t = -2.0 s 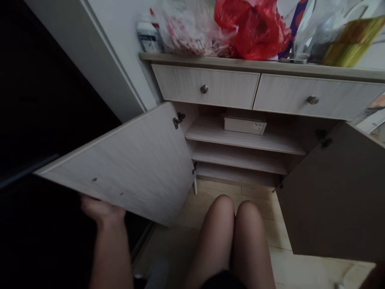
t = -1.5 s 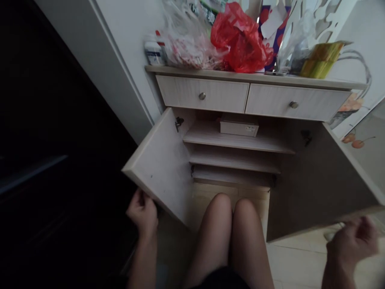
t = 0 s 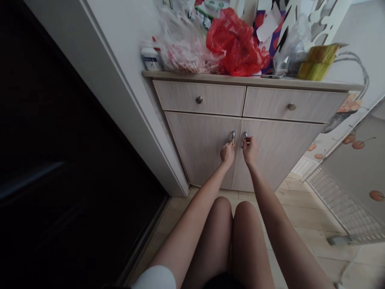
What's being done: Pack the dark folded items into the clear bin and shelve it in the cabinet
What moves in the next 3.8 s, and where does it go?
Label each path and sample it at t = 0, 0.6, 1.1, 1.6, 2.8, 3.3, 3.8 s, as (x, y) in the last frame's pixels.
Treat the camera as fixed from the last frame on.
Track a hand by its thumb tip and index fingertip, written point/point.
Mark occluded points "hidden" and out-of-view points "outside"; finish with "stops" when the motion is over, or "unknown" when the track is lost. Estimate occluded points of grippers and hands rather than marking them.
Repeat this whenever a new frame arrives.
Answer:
left cabinet door: (205, 151) (205, 154) (205, 154) (205, 153) (182, 176) (152, 178) (151, 179)
right cabinet door: (277, 155) (278, 157) (278, 157) (275, 157) (298, 183) (329, 194) (335, 197)
left hand: (233, 146)/(234, 145) (233, 146)/(231, 142) (224, 163)/(224, 153) (235, 143)/(231, 138) (174, 186)/(172, 183) (116, 190)/(116, 187) (95, 197)/(93, 192)
right hand: (245, 139)/(244, 140) (246, 143)/(250, 140) (253, 169)/(254, 152) (245, 144)/(250, 139) (310, 201)/(311, 196) (379, 229)/(372, 223) outside

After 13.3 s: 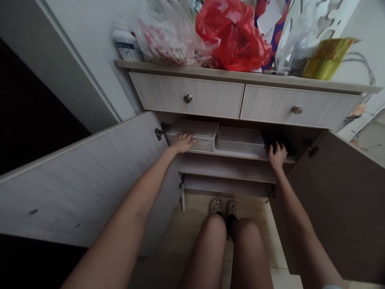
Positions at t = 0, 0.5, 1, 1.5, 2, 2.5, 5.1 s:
left cabinet door: (105, 193) (105, 193) (133, 199) (189, 172) (198, 165) (197, 163) (195, 163)
right cabinet door: (340, 205) (340, 205) (322, 201) (289, 194) (280, 178) (278, 171) (278, 172)
left hand: (194, 141)/(194, 135) (113, 210)/(91, 195) (58, 236)/(81, 217) (212, 181)/(211, 184) (228, 160)/(227, 158) (228, 156)/(227, 156) (230, 146)/(229, 148)

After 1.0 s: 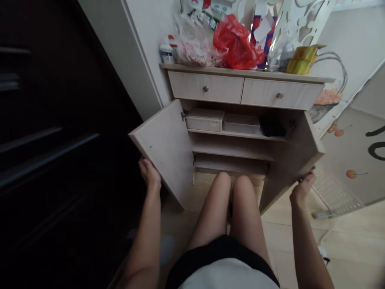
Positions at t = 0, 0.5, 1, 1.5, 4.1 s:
left cabinet door: (170, 154) (204, 141) (208, 140) (208, 139) (207, 137)
right cabinet door: (296, 160) (268, 145) (265, 141) stops
left hand: (144, 158)/(147, 156) (220, 144)/(219, 147) (231, 134)/(230, 134) (231, 132)/(230, 133) (232, 124)/(231, 126)

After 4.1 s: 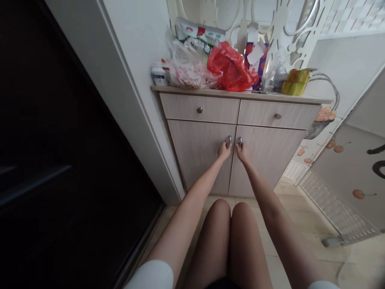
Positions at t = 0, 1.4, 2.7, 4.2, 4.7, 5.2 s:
left cabinet door: (203, 159) (180, 178) (145, 175) stops
right cabinet door: (266, 161) (283, 183) (319, 184) stops
clear plastic bin: (238, 146) (238, 146) (238, 146) (236, 197) (236, 195) (234, 193)
left hand: (230, 145)/(229, 146) (173, 189)/(172, 188) (176, 170)/(174, 167) (211, 211)/(213, 209) (209, 201)/(208, 190) (208, 200)/(207, 191)
right hand: (238, 143)/(238, 145) (292, 193)/(292, 192) unknown

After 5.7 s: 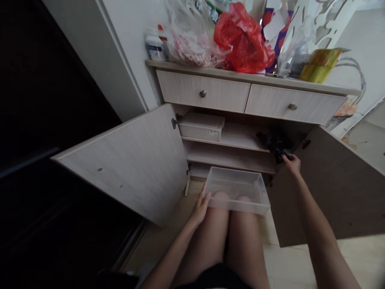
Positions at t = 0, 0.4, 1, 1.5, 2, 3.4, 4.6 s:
dark plaid folded umbrella: (274, 147) (246, 175) (235, 181) (235, 176) stops
navy folded umbrella: (281, 138) (281, 138) (281, 138) (279, 135) (277, 138) (233, 186) (234, 188)
small dark folded umbrella: (288, 140) (288, 140) (288, 140) (288, 140) (288, 140) (288, 140) (267, 148)
right hand: (282, 154)/(285, 157) (271, 180)/(276, 180) (256, 186)/(253, 182) (273, 146)/(277, 141) (277, 148)/(281, 144) (251, 189)/(249, 187) (278, 159)/(278, 158)

